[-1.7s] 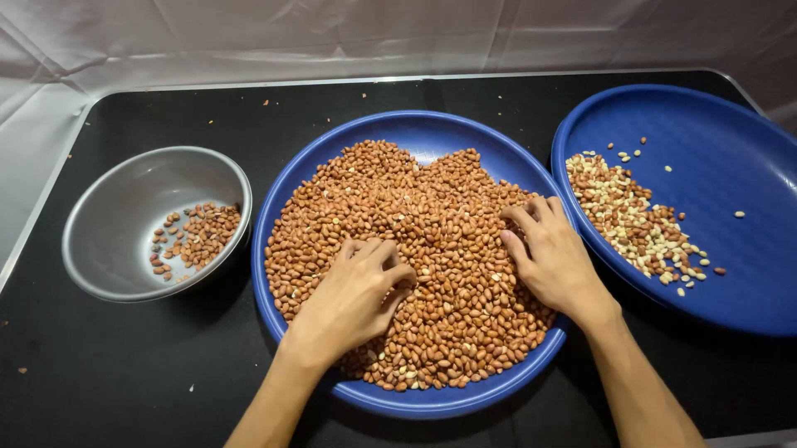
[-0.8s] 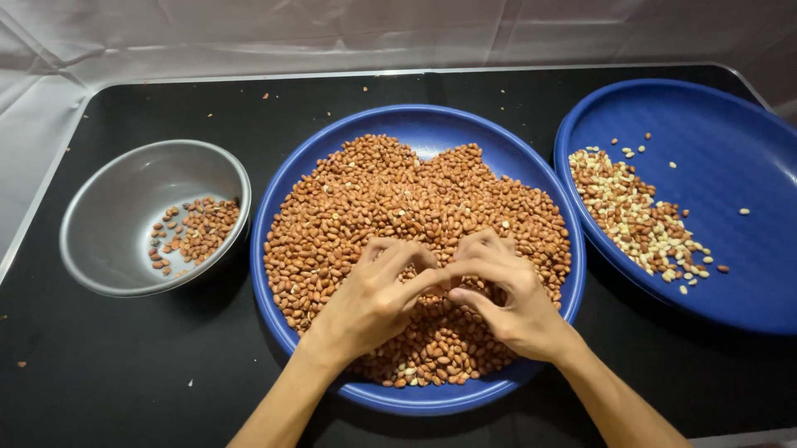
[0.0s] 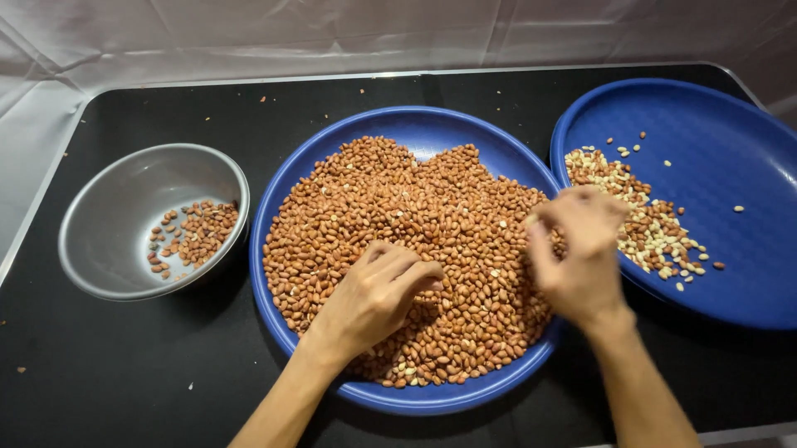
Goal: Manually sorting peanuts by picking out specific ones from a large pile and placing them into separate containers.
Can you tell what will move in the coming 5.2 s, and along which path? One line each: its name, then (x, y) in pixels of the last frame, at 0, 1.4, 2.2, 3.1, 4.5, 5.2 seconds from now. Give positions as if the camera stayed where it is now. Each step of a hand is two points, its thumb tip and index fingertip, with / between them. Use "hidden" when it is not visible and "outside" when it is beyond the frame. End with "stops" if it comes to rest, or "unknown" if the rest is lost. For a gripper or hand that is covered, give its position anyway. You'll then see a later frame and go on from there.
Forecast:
left hand: (433, 282)/(443, 274) (405, 274)/(431, 254) (410, 271)/(407, 260) (414, 273)/(441, 268) (390, 387)/(425, 386) (402, 371)/(430, 372)
right hand: (531, 222)/(530, 221) (476, 268)/(480, 271) (559, 201)/(566, 212) (448, 280)/(437, 270) (592, 196)/(590, 205) (610, 192)/(612, 192)

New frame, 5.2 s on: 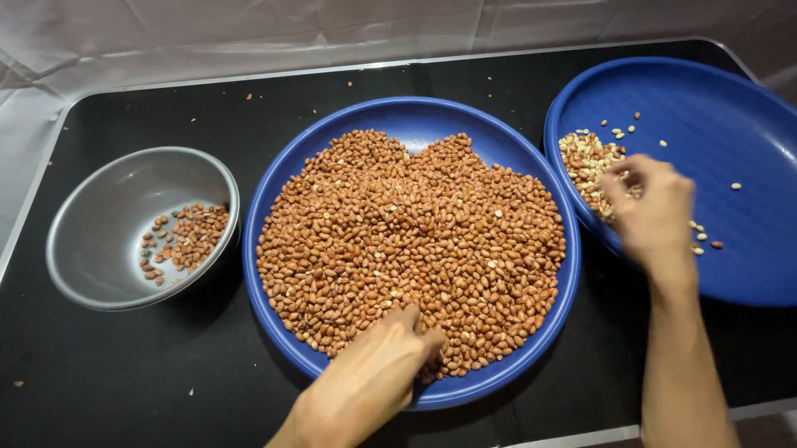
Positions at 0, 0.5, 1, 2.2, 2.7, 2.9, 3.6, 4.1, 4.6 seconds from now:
left hand: (401, 366)/(429, 365) (355, 220)/(320, 187) (406, 189)/(391, 174) (381, 162)/(393, 163) (376, 177)/(392, 194) (372, 183)/(386, 201) (365, 238)/(365, 228) (340, 222)/(342, 222) (349, 234)/(344, 239)
right hand: (605, 175)/(606, 175) (492, 209)/(503, 184) (432, 185)/(427, 196) (410, 172)/(398, 182) (421, 177)/(401, 208) (430, 181)/(406, 203) (425, 236)/(426, 225) (427, 206)/(428, 207) (427, 184)/(422, 191)

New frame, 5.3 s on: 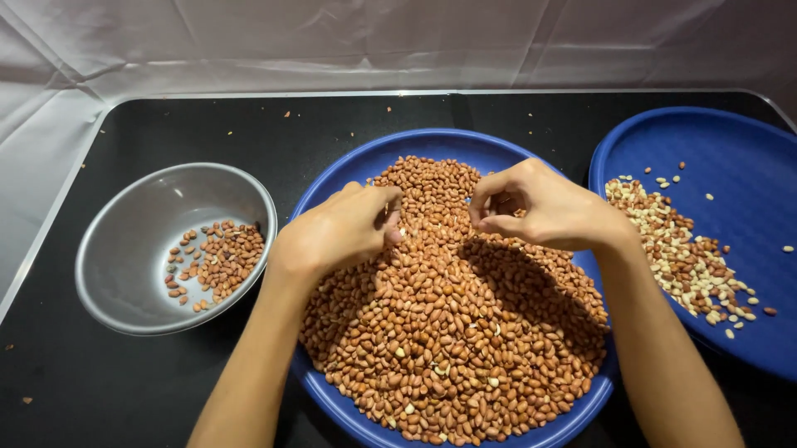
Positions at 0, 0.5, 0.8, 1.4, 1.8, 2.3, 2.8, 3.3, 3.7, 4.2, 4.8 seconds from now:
left hand: (390, 236)/(391, 232) (374, 244)/(372, 246) (364, 203)/(366, 209) (363, 209)/(365, 205) (386, 206)/(393, 187) (397, 213)/(402, 212) (396, 214)/(399, 205) (392, 210)/(393, 207) (384, 213)/(392, 190) (408, 190)/(408, 187) (455, 197)/(459, 180)
right hand: (482, 224)/(473, 232) (476, 222)/(472, 226) (471, 218)/(468, 222) (468, 206)/(466, 207) (466, 208)/(466, 210) (463, 212)/(464, 214) (461, 213)/(462, 216) (461, 215)/(459, 214) (459, 217)/(456, 217) (458, 206)/(458, 207) (460, 191)/(456, 188)

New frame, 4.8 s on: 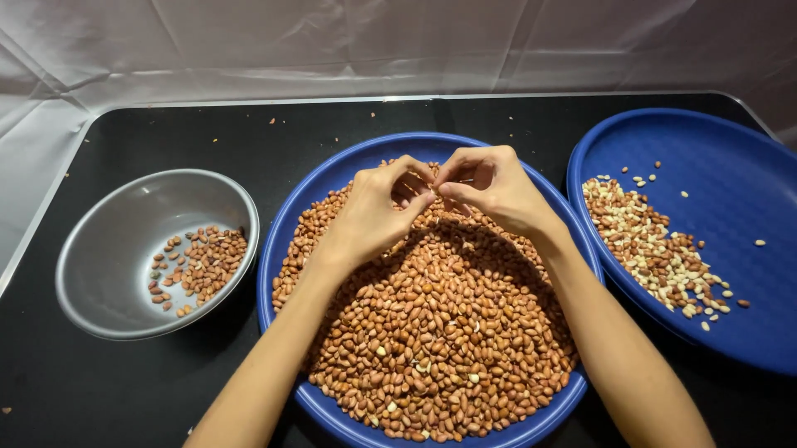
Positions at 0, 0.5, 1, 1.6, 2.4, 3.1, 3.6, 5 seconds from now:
left hand: (432, 196)/(435, 180) (425, 195)/(426, 188) (423, 203)/(423, 204) (430, 196)/(439, 187) (426, 188)/(430, 178) (426, 193)/(433, 192) (427, 181)/(435, 169) (427, 263)/(438, 275)
right hand: (436, 190)/(432, 187) (462, 191)/(461, 187) (606, 164)/(603, 149) (439, 191)/(434, 194) (461, 185)/(460, 181) (523, 176)/(520, 165) (435, 190)/(432, 181) (630, 178)/(625, 180)

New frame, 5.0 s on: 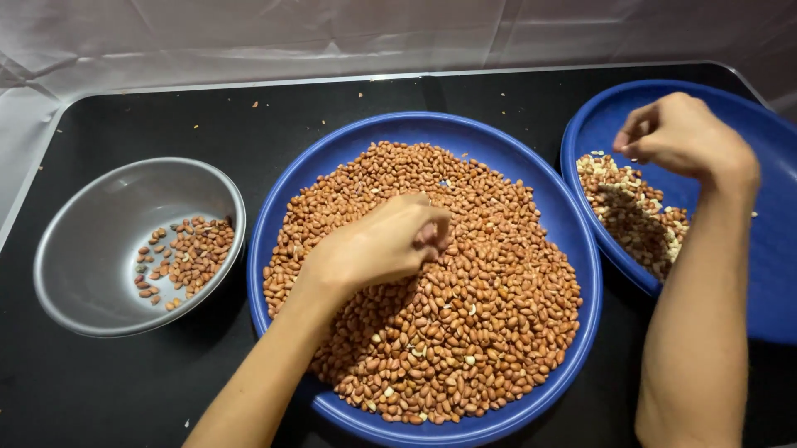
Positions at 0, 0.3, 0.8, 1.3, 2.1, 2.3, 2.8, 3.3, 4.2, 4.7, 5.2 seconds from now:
left hand: (419, 248)/(431, 260) (498, 295)/(506, 282) (463, 296)/(492, 263) (455, 253)/(463, 229) (262, 190)/(249, 167) (370, 223)/(344, 193) (406, 213)/(394, 194) (407, 238)/(420, 212) (402, 215)/(406, 198) (401, 215)/(412, 205) (372, 195)/(386, 189)
right hand: (624, 154)/(619, 157) (553, 157)/(546, 144) (461, 202)/(445, 178) (460, 193)/(450, 180) (464, 187)/(457, 179) (463, 182)/(462, 171) (470, 218)/(441, 219) (459, 230)/(414, 237) (430, 275)/(381, 238) (406, 379)/(387, 367) (414, 232)/(390, 208)

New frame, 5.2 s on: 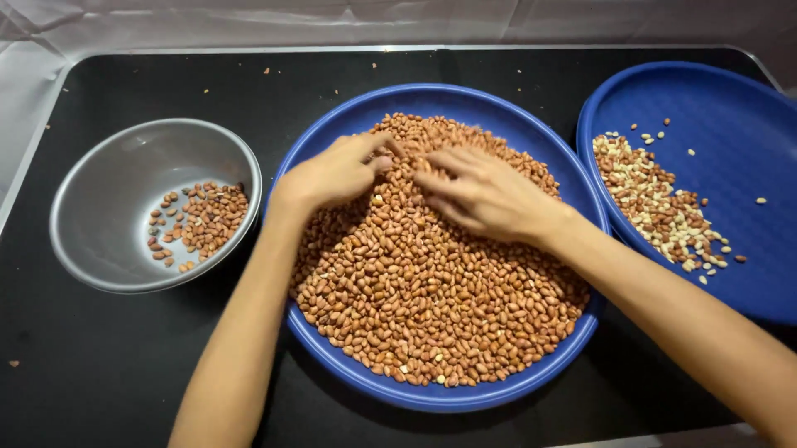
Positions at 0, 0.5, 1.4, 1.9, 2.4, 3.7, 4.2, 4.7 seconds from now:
left hand: (390, 164)/(403, 160) (421, 188)/(436, 163) (418, 296)/(451, 276) (414, 263)/(452, 247) (447, 291)/(472, 274) (445, 297)/(464, 280) (417, 292)/(455, 270) (436, 290)/(480, 277)
right hand: (433, 202)/(409, 177) (468, 205)/(454, 181) (495, 264)/(472, 258) (515, 228)/(483, 232) (492, 257)/(482, 256) (485, 269)/(482, 277) (495, 264)/(489, 271) (486, 271)/(476, 266)

